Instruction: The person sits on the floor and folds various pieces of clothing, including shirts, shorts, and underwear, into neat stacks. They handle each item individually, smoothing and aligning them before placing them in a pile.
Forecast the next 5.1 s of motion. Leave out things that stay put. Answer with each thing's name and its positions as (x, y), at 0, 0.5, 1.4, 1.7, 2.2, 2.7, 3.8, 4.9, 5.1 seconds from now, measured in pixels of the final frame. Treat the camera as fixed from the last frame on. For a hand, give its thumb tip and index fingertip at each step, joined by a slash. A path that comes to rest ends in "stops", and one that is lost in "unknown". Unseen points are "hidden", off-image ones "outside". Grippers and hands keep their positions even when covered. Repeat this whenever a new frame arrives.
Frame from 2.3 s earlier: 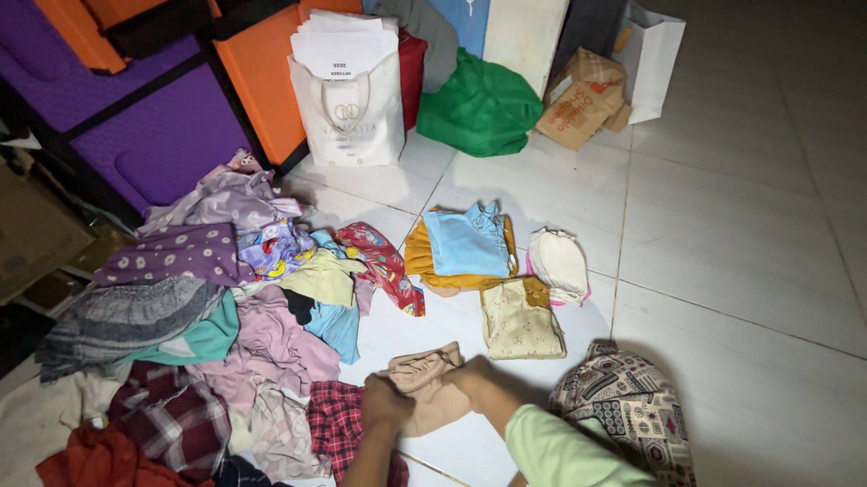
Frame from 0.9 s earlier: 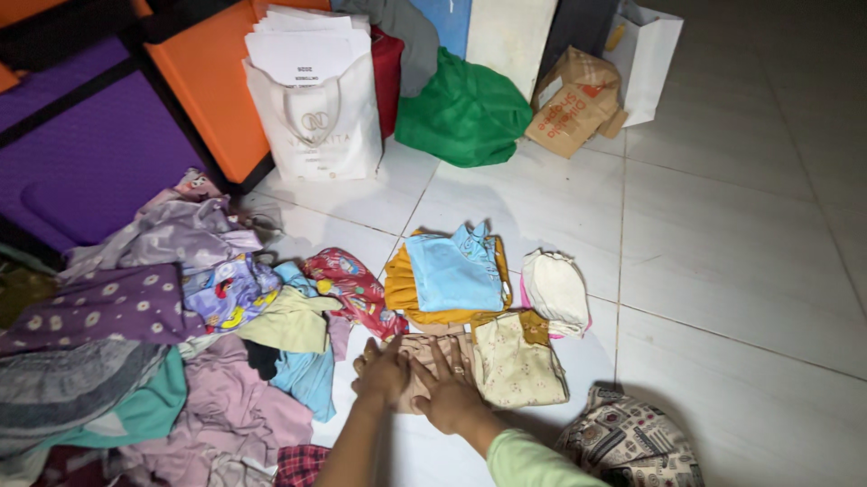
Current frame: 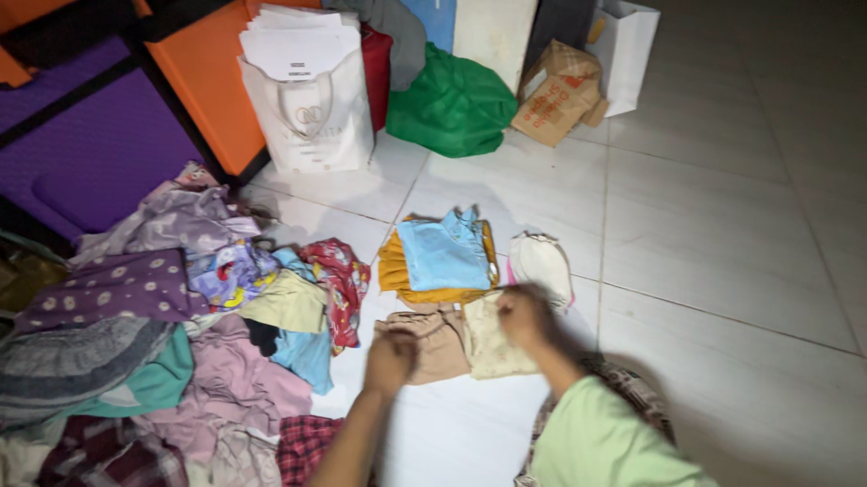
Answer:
tan shorts: (431, 346) (406, 339) (418, 335) (463, 293) (516, 323) (550, 305) outside stops
pink and black plaid shorts: (309, 449) (309, 449) (309, 449) (309, 449) (309, 449) (309, 449) (341, 477) (330, 461) outside
left hand: (406, 344)/(414, 340) (475, 341)/(458, 332) (394, 338)/(386, 344) (437, 290)/(442, 284) (476, 340)/(470, 329) (477, 327)/(478, 305) (324, 444)/(318, 423) (291, 398)/(294, 358) (348, 416)/(327, 364)
right hand: (506, 308)/(501, 305) (510, 335)/(518, 336) (503, 338)/(524, 336) (496, 305)/(499, 301) (514, 319)/(514, 303) (518, 304)/(529, 299) (419, 398)/(417, 397) (361, 407)/(333, 385) (333, 393)/(314, 382)

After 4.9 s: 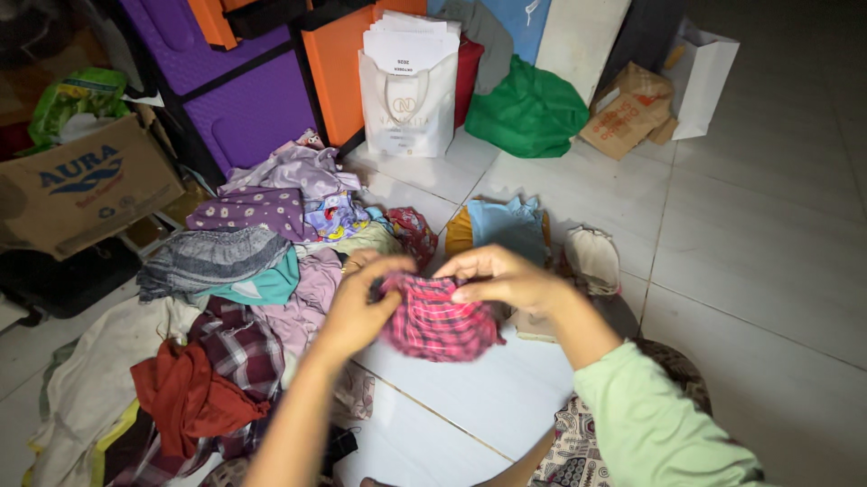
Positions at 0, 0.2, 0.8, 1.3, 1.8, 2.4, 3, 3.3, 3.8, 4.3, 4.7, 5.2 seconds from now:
pink and black plaid shorts: (439, 319) (459, 356) (433, 309) (417, 306) (419, 291) (427, 312) (428, 320) (431, 302) (433, 354) (433, 351) (425, 340) (429, 347)
left hand: (400, 291)/(406, 264) (443, 308)/(432, 270) (331, 314)/(347, 292) (318, 302)/(326, 292) (319, 290)/(339, 275) (404, 264)/(401, 260) (414, 303)/(411, 271) (400, 276)/(406, 263) (418, 399)/(423, 391) (400, 350)/(398, 350) (439, 377)/(430, 344) (402, 366)/(383, 338)
right hand: (455, 302)/(434, 286) (433, 291)/(419, 282) (508, 279)/(501, 268) (502, 259)/(488, 235) (485, 260)/(484, 245) (426, 260)/(431, 251) (450, 283)/(439, 247) (453, 271)/(443, 251) (482, 389)/(473, 380) (456, 337)/(458, 315) (443, 382)/(434, 339) (459, 344)/(467, 333)

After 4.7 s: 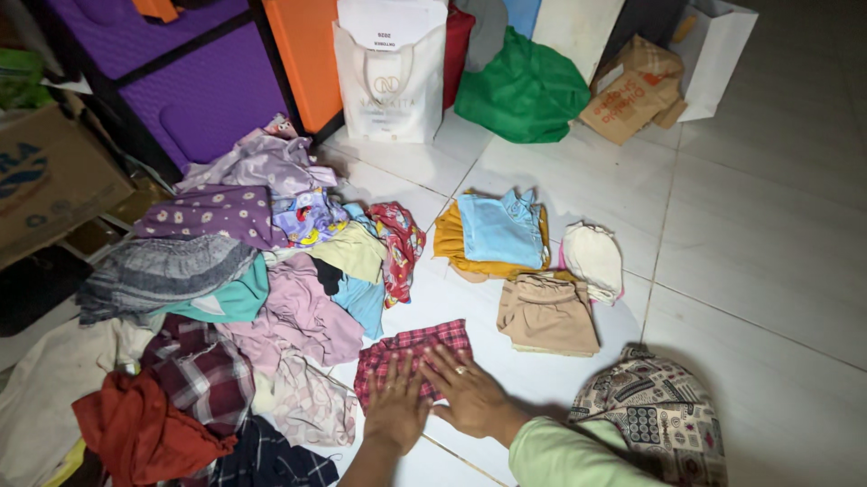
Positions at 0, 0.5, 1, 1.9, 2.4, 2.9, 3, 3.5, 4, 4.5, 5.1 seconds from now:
pink and black plaid shorts: (413, 363) (418, 368) (494, 322) (552, 308) (554, 305) (559, 323) stops
red cartoon-print shorts: (397, 246) (397, 246) (397, 246) (397, 246) (397, 246) (412, 237) (414, 238) (488, 402) (411, 438) (411, 447) (426, 443)
left hand: (430, 400)/(420, 362) (389, 389)/(367, 358) (452, 332)/(451, 319) (503, 309)/(501, 302) (359, 293)/(349, 292) (422, 286)/(418, 282) (424, 287)/(426, 287) (473, 426)/(485, 430) (374, 375)/(387, 359) (374, 367)/(374, 356) (332, 382)/(343, 358)
right hand: (434, 409)/(423, 360) (451, 360)/(460, 347) (526, 333)/(518, 313) (531, 329)/(528, 287) (529, 332)/(528, 291) (527, 334)/(528, 291) (529, 336)/(530, 295) (472, 333)/(456, 340) (424, 427)/(410, 402) (403, 433)/(408, 409) (433, 372)/(432, 366)

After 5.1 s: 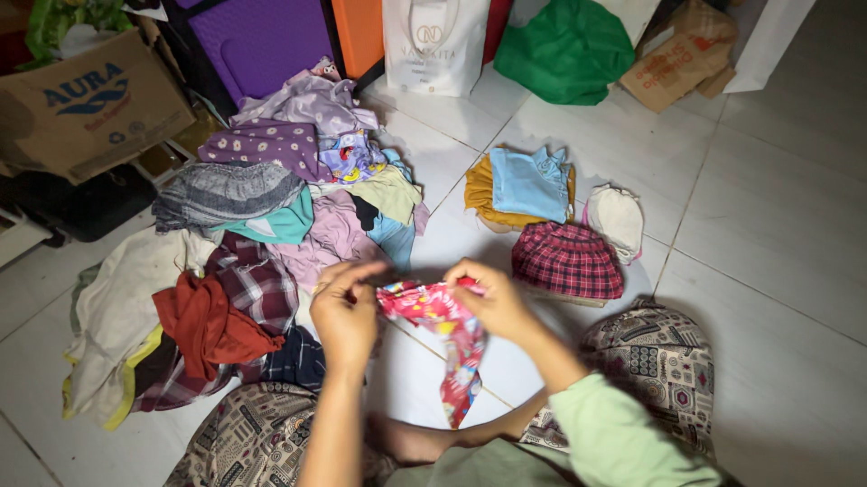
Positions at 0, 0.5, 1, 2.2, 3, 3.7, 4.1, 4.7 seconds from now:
red cartoon-print shorts: (444, 325) (444, 318) (425, 265) (437, 283) (436, 261) (443, 267) (458, 221) (446, 262)
left hand: (363, 286)/(373, 267) (407, 318)/(408, 313) (346, 258)/(341, 244) (347, 260)/(349, 247) (344, 231)/(313, 243) (439, 205)/(427, 203) (439, 192)/(447, 174) (441, 210)/(442, 206)
right hand: (450, 290)/(449, 285) (505, 287)/(505, 273) (520, 235)/(522, 223) (516, 241)/(514, 218) (514, 221)/(510, 191) (444, 192)/(450, 187) (445, 188)/(457, 177) (478, 200)/(477, 158)

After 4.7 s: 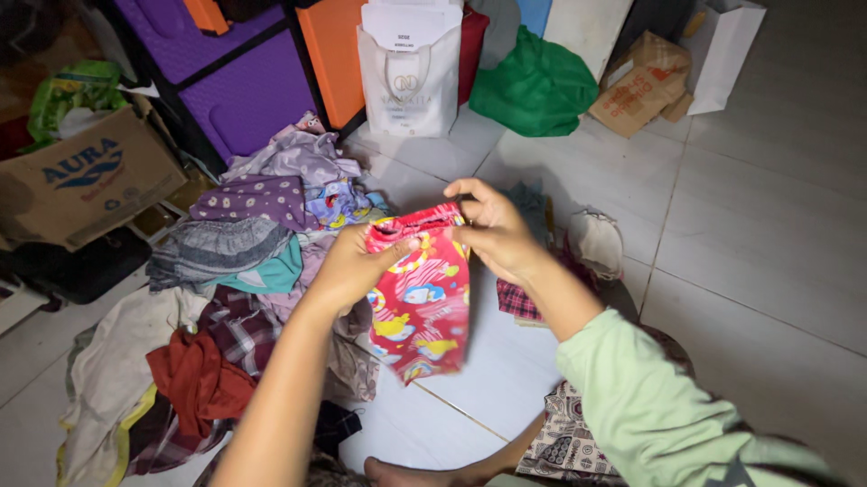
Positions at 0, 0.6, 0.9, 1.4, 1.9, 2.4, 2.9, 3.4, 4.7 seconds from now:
red cartoon-print shorts: (420, 295) (434, 220) (434, 304) (441, 341) (439, 319) (448, 319) (554, 240) (563, 264) (558, 246)
left hand: (416, 247)/(418, 243) (398, 241)/(395, 234) (426, 359)/(431, 352) (427, 375)/(428, 373) (416, 319)/(403, 319) (435, 338)/(437, 340) (528, 269)/(527, 244) (518, 287)/(517, 248) (397, 243)/(387, 232)
right hand: (449, 236)/(446, 198) (456, 222)/(453, 213) (471, 345)/(464, 337) (465, 366)/(455, 359) (448, 305)/(460, 293) (457, 324)/(455, 325) (559, 258)/(559, 250) (568, 293)/(576, 278) (557, 279)/(555, 254)

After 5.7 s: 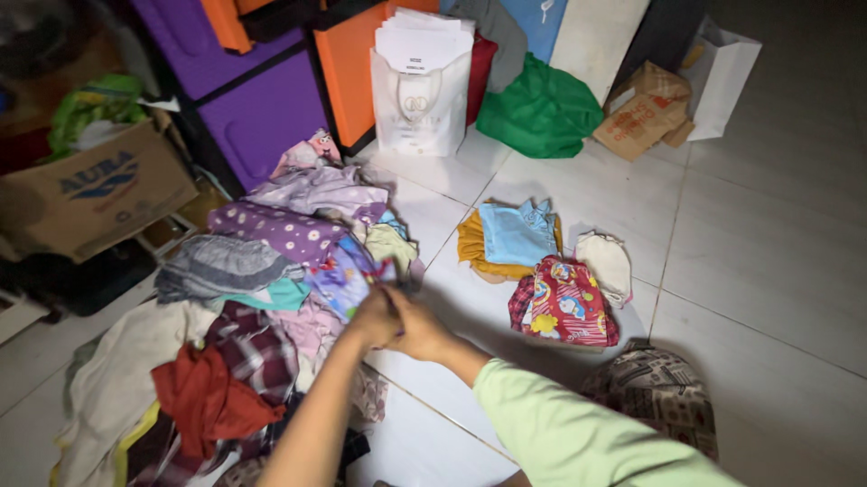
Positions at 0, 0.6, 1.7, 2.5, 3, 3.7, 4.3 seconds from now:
lavender Sesame Street print pants: (347, 279) (431, 315) (399, 358) (417, 288) (406, 181) (408, 244) (413, 264)
left hand: (406, 321)/(402, 299) (432, 291)/(429, 280) (293, 300)/(297, 303) (335, 255)/(326, 235) (289, 105)/(255, 79) (317, 200)/(295, 189) (347, 225)/(346, 208)
right hand: (385, 339)/(385, 286) (468, 285)/(438, 258) (548, 304)/(544, 305) (505, 218)/(502, 205) (545, 67)/(552, 47) (499, 175)/(498, 146) (492, 206)/(486, 185)

